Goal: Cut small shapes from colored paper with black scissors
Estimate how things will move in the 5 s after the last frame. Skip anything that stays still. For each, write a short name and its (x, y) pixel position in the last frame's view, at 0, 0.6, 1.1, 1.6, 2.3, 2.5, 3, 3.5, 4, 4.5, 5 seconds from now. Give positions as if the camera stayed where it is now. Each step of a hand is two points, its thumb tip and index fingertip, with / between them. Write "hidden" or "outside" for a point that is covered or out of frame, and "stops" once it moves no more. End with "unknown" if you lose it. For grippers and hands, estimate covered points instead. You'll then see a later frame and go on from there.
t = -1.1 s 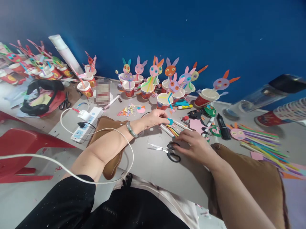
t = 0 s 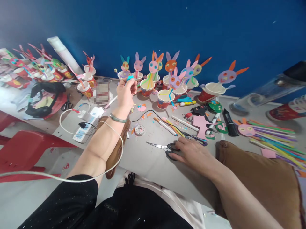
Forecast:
small blue paper piece: (130, 78) hidden hidden (154, 114) (154, 129) (154, 133) (149, 124) (147, 129) (146, 130) (145, 129) (148, 127)
small round pink paper piece: (142, 107) (143, 109) (147, 114) (153, 122) (154, 125) (155, 126) (156, 128) (153, 132) stops
orange pencil: (169, 125) (169, 125) (169, 125) (169, 125) (169, 125) (169, 125) (169, 125) (167, 127) (165, 130) (163, 133) (208, 119)
left hand: (134, 79)/(133, 82) (141, 109)/(143, 107) (142, 94)/(145, 92) (154, 119)/(154, 116) unknown
right hand: (172, 152)/(177, 151) (178, 151)/(176, 151) (181, 152)/(178, 150) (184, 153)/(181, 152) (187, 154)/(182, 153) (186, 153)/(182, 153) (178, 150)/(180, 146) (175, 131)/(177, 134) (174, 133)/(176, 135) (172, 137)/(174, 139) (212, 128)/(213, 130)

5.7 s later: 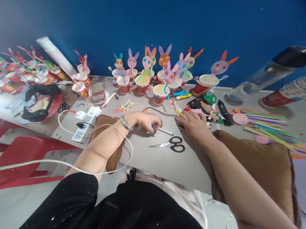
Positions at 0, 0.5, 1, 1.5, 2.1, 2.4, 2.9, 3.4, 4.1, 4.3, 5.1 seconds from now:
black-handled scissors: (169, 144) (169, 144) (170, 145) (176, 153) (220, 115) (199, 116) (195, 113) (202, 113) (185, 124) (182, 124) (183, 122)
small blue paper piece: (154, 128) (155, 128) (158, 129) (159, 130) (174, 116) (174, 111) (182, 121) (182, 122) (177, 105) (177, 106) (178, 110)
white pen with teal end: (164, 131) (164, 131) (164, 131) (162, 134) (158, 133) stops
dark purple-handled scissors: (190, 125) (189, 122) (190, 118) (190, 118) hidden hidden hidden hidden hidden hidden hidden
left hand: (151, 133)/(154, 133) (153, 132)/(156, 133) (157, 133)/(159, 132) (156, 132)/(157, 133) (176, 117)/(175, 117) (177, 112)/(175, 110) (185, 122)/(187, 113) (184, 111)/(185, 119) (181, 106)/(177, 109) (183, 106)/(178, 112) (186, 111)/(179, 116)
right hand: (184, 122)/(177, 119) (193, 127)/(192, 128) (182, 136)/(181, 135) (189, 154)/(186, 154) (217, 125)/(203, 128) (192, 128)/(193, 128) (187, 121)/(185, 123) (188, 119)/(189, 122) (176, 133)/(176, 128) (176, 134)/(175, 131) (177, 132)/(176, 133)

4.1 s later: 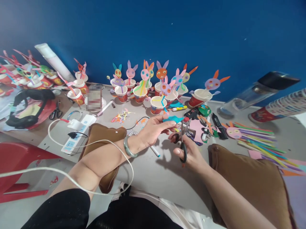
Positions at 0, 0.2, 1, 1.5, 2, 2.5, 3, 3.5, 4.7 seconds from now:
left hand: (178, 121)/(174, 124) (180, 122)/(175, 126) (183, 127)/(176, 131) (184, 127)/(177, 130) (182, 126)/(175, 130) (181, 126)/(176, 129) (180, 125)/(174, 128) (178, 124)/(172, 128) (176, 123)/(170, 127)
right hand: (173, 148)/(173, 141) (173, 151)/(172, 144) (175, 148)/(173, 147) (175, 148)/(173, 147) (175, 149)/(175, 149) stops

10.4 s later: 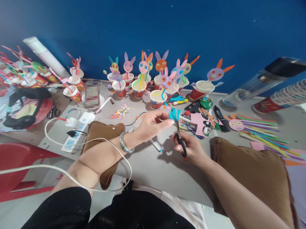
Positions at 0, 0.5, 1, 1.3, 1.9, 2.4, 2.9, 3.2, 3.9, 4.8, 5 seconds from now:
small blue paper piece: (175, 114) (177, 116) (177, 116) (177, 116) (178, 116) (178, 118) (178, 119) stops

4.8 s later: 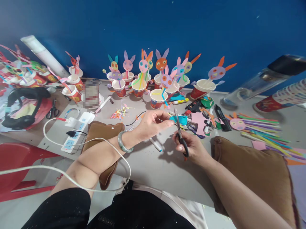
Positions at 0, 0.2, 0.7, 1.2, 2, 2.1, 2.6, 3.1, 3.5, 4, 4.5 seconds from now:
black-handled scissors: (180, 134) (180, 134) (180, 134) (180, 134) (179, 134) (179, 134) (179, 134) (178, 135) (178, 134) (185, 134) (185, 140)
small blue paper piece: (179, 120) (178, 120) (178, 121) (176, 121) (173, 120) (172, 120) (171, 120) (170, 120) (170, 119) (172, 123) (171, 129)
left hand: (174, 123)/(170, 124) (174, 122)/(170, 122) (173, 123)/(169, 124) (174, 122)/(169, 123) (174, 121)/(168, 122) (173, 121)/(167, 122) (171, 122)/(165, 122) (171, 122)/(164, 121) (171, 121)/(164, 120) (171, 124)/(169, 123) (172, 129)/(168, 128)
right hand: (175, 146)/(179, 145) (176, 146)/(177, 144) (176, 147)/(178, 145) (176, 147)/(177, 145) (175, 147)/(178, 145) (175, 147)/(178, 145) (175, 148)/(177, 146) (175, 149)/(178, 148) (176, 149)/(178, 148) (181, 147)/(185, 145) (189, 153)/(186, 151)

